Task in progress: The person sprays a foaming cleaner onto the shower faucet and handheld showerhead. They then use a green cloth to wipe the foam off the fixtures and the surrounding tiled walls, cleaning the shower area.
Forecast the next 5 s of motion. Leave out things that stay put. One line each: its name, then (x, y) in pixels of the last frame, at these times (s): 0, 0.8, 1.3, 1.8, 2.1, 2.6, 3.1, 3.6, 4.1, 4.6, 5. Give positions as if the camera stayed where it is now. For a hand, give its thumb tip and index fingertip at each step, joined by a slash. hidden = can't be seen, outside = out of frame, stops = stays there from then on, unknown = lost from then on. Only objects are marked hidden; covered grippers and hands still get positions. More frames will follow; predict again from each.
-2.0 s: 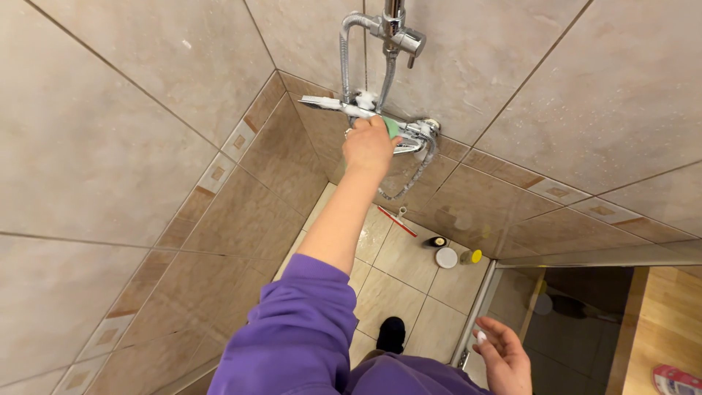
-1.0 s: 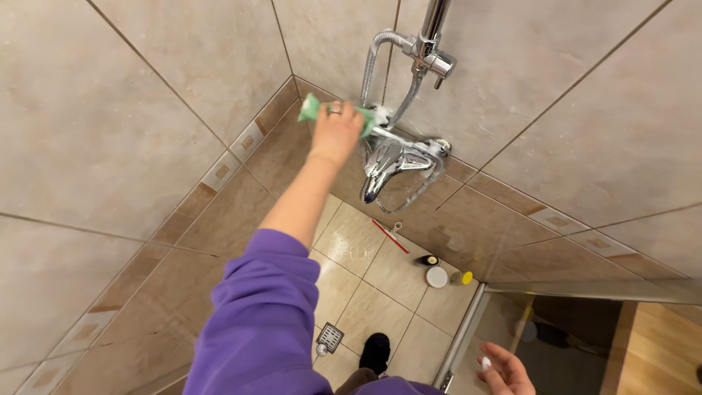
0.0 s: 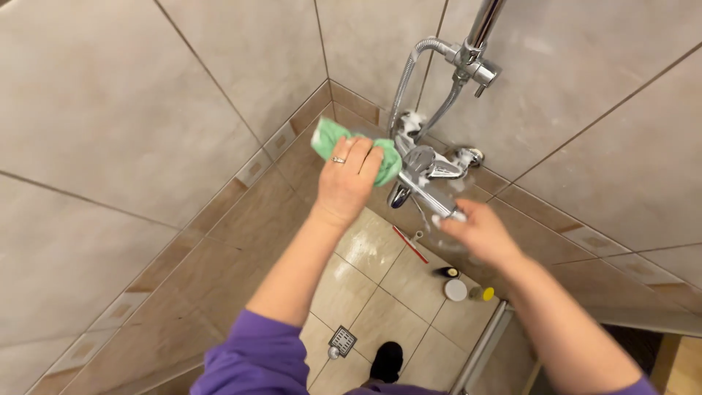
green cleaning cloth: (346, 143) (379, 197) (400, 218) (443, 268) (393, 218) (410, 229) (405, 224) (408, 207) (451, 239) (433, 237) (461, 287)
square chrome handheld showerhead: (406, 181) (399, 251) (412, 269) (393, 237) (405, 269) (415, 260) (422, 264) (430, 269) (426, 234) (439, 229) (449, 241)
flexible metal shower hose: (421, 219) (395, 282) (413, 288) (396, 114) (407, 287) (399, 295) (408, 297) (409, 295) (415, 311) (416, 307) (395, 227)
left hand: (377, 153)/(379, 150) (369, 175)/(354, 150) (386, 186)/(366, 159) (427, 273)/(430, 246) (379, 187)/(378, 171) (391, 227)/(392, 212) (391, 255)/(401, 225) (389, 233)/(403, 197) (420, 264)/(448, 226) (446, 270)/(454, 250) (462, 301)/(479, 286)
right hand: (438, 228)/(442, 223) (436, 306)/(446, 295) (436, 313)/(446, 301) (435, 309)/(444, 297) (433, 320)/(445, 309) (442, 323)/(455, 315) (451, 334)/(463, 331) (458, 333)/(470, 328) (459, 329)/(473, 324) (459, 315)/(472, 309) (464, 311)/(478, 310)

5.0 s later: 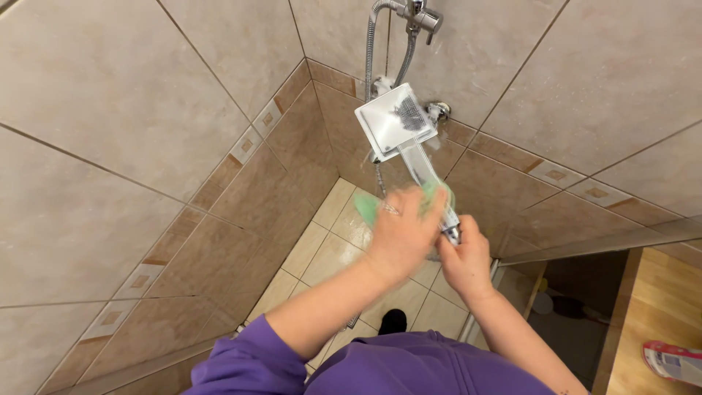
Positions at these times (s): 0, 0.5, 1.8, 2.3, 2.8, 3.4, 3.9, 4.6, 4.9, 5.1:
green cleaning cloth: (429, 197) (425, 201) (426, 191) (423, 194) (390, 202) (347, 76) (378, 67) (382, 237) (408, 285) (421, 309)
square chrome handheld showerhead: (412, 156) (402, 155) (397, 156) (395, 159) (489, 158) (562, 237) (552, 230) (537, 219) (533, 233) (523, 255)
flexible metal shower hose: (380, 179) (379, 171) (373, 177) (376, 177) (382, 254) (409, 226) (387, 206) (376, 223) (399, 267) (408, 284)
left hand: (431, 210)/(442, 193) (405, 172)/(409, 170) (420, 186)/(415, 171) (413, 189)/(408, 179) (370, 189)/(377, 187) (350, 82)/(345, 67) (375, 65)/(372, 59) (381, 236)/(379, 231) (408, 282)/(404, 277) (423, 308)/(416, 301)
right hand: (441, 235)/(453, 232) (421, 239)/(434, 240) (415, 238)/(428, 239) (410, 241)/(422, 239) (471, 259)/(484, 259) (578, 307)/(555, 320) unknown

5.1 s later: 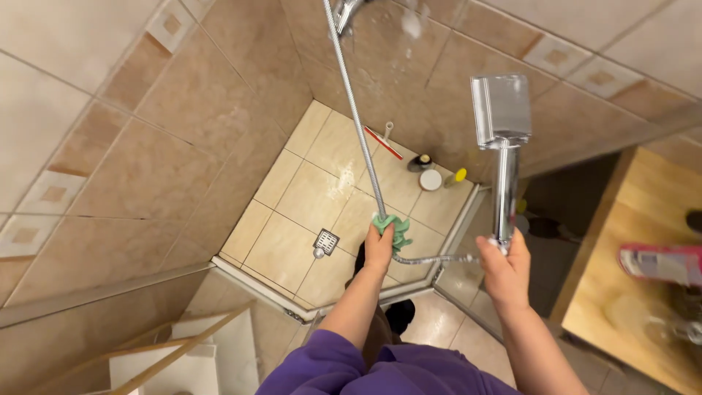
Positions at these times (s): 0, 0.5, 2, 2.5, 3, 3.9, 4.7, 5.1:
green cleaning cloth: (393, 228) (421, 269) (410, 189) (336, 140) outside outside outside outside
square chrome handheld showerhead: (507, 154) (558, 186) (437, 106) (441, 66) (407, 49) (403, 49) (406, 50) (420, 50)
flexible metal shower hose: (380, 203) (390, 205) (362, 124) (327, 97) (367, 89) (354, 85) (343, 90) (360, 90)
left hand: (395, 226)/(388, 221) (412, 255)/(413, 255) (396, 184)/(394, 173) (327, 118)/(334, 118) outside outside outside outside
right hand: (481, 241)/(492, 243) (502, 278)/(514, 282) (420, 203)/(433, 207) (432, 166)/(442, 170) (410, 139)/(418, 137) (409, 130)/(414, 128) (411, 133)/(417, 132) (418, 131)/(424, 130)

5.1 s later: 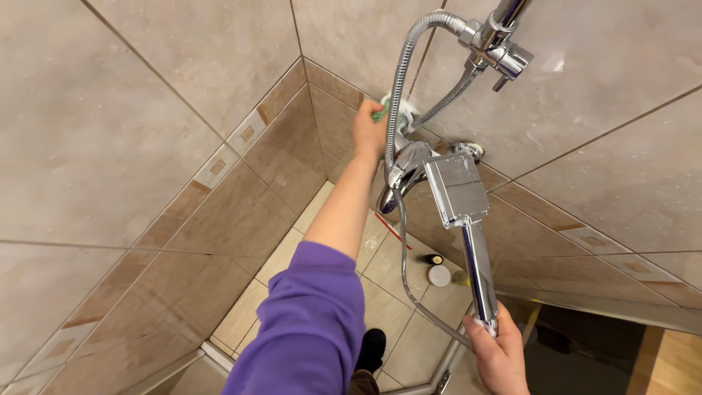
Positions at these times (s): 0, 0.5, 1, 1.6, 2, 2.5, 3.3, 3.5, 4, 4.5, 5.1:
green cleaning cloth: (382, 112) (381, 108) (380, 128) (380, 115) (378, 115) (372, 129) (430, 155) (438, 151) (630, 41) outside outside
square chrome handheld showerhead: (469, 227) (462, 226) (469, 228) (483, 223) (485, 222) (511, 225) (566, 250) (576, 259) (657, 310) (656, 326) (637, 338)
flexible metal shower hose: (404, 252) (388, 246) (401, 251) (395, 251) (404, 250) (401, 254) (428, 285) (427, 276) (461, 320) (471, 297) (483, 308)
left hand: (397, 110)/(384, 113) (389, 111)/(380, 117) (392, 111)/(378, 116) (393, 117)/(388, 114) (386, 109)/(377, 119) (374, 114)/(369, 111) (464, 166)/(459, 142) (462, 177)/(468, 156) outside outside outside
right hand: (467, 318)/(473, 315) (463, 317)/(469, 317) (465, 318)/(472, 321) (472, 317)/(483, 323) (473, 311)/(482, 318) (490, 316)/(501, 326) (528, 342)/(545, 359) (534, 351)/(553, 369) outside outside outside

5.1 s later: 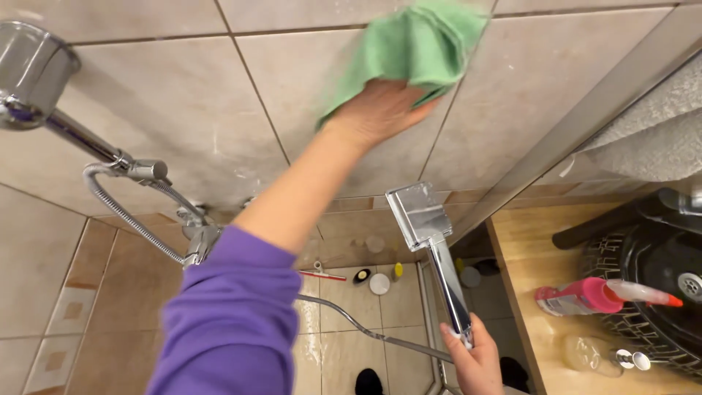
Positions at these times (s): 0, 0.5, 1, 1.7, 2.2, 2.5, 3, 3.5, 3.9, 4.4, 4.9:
green cleaning cloth: (415, 49) (384, 152) (549, 106) (203, 116) (260, 179) (143, 201) (86, 180) (116, 151) outside outside outside
square chrome handheld showerhead: (437, 249) (413, 268) (404, 272) (407, 263) (400, 258) (361, 252) (345, 259) (320, 251) (314, 253) (312, 255) (310, 249)
flexible metal shower hose: (335, 307) (324, 301) (217, 277) (316, 309) (326, 319) (293, 318) (284, 322) (268, 316) (261, 321) (264, 311) (259, 311)
left hand: (428, 104)/(438, 85) (376, 156)/(405, 151) (499, 125)/(538, 118) (265, 127)/(227, 110) (229, 185)/(225, 184) (142, 222)/(144, 199) (98, 107)/(89, 119) (135, 151)/(107, 143) outside (43, 61)/outside (100, 85)/outside
right hand: (444, 329)/(450, 332) (433, 342)/(440, 346) (425, 345)/(431, 346) (429, 338)/(438, 342) (420, 334)/(433, 341) (389, 326)/(403, 332) (375, 332)/(386, 337) (353, 327)/(360, 325) (349, 330)/(361, 332) (345, 328)/(349, 321) (341, 325)/(344, 314)

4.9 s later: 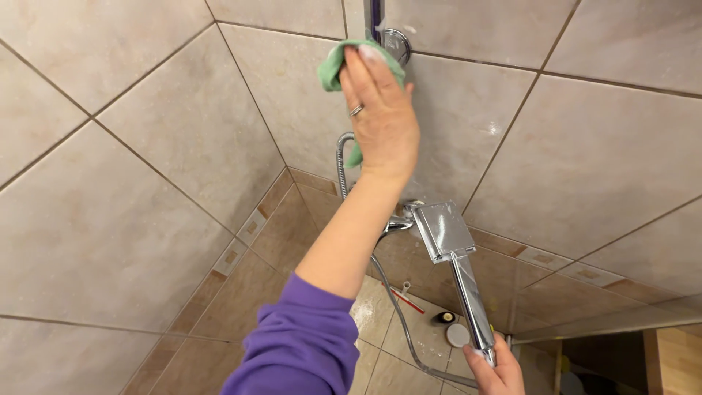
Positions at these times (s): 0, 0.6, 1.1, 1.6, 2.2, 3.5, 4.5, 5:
green cleaning cloth: (346, 64) (346, 68) (394, 65) (362, 195) (378, 210) (386, 253) (358, 191) (356, 229)
square chrome handheld showerhead: (460, 266) (454, 261) (480, 265) (490, 265) (488, 265) (458, 277) (455, 269) (450, 267)
flexible metal shower hose: (393, 296) (390, 293) (401, 303) (409, 311) (410, 314) (384, 327) (380, 303) (376, 316)
left hand: (407, 80)/(362, 53) (392, 100)/(388, 70) (388, 110)/(415, 80) (387, 215)/(378, 193) (376, 224)/(366, 207) (372, 232)/(376, 243) (356, 193)/(354, 188) (357, 235)/(363, 232)
right hand: (468, 348)/(471, 340) (465, 347)/(471, 349) (485, 352)/(493, 359) (496, 350)/(502, 349) (496, 350)/(509, 362) (471, 360)/(482, 367) (465, 345)/(475, 352) (464, 342)/(472, 347)

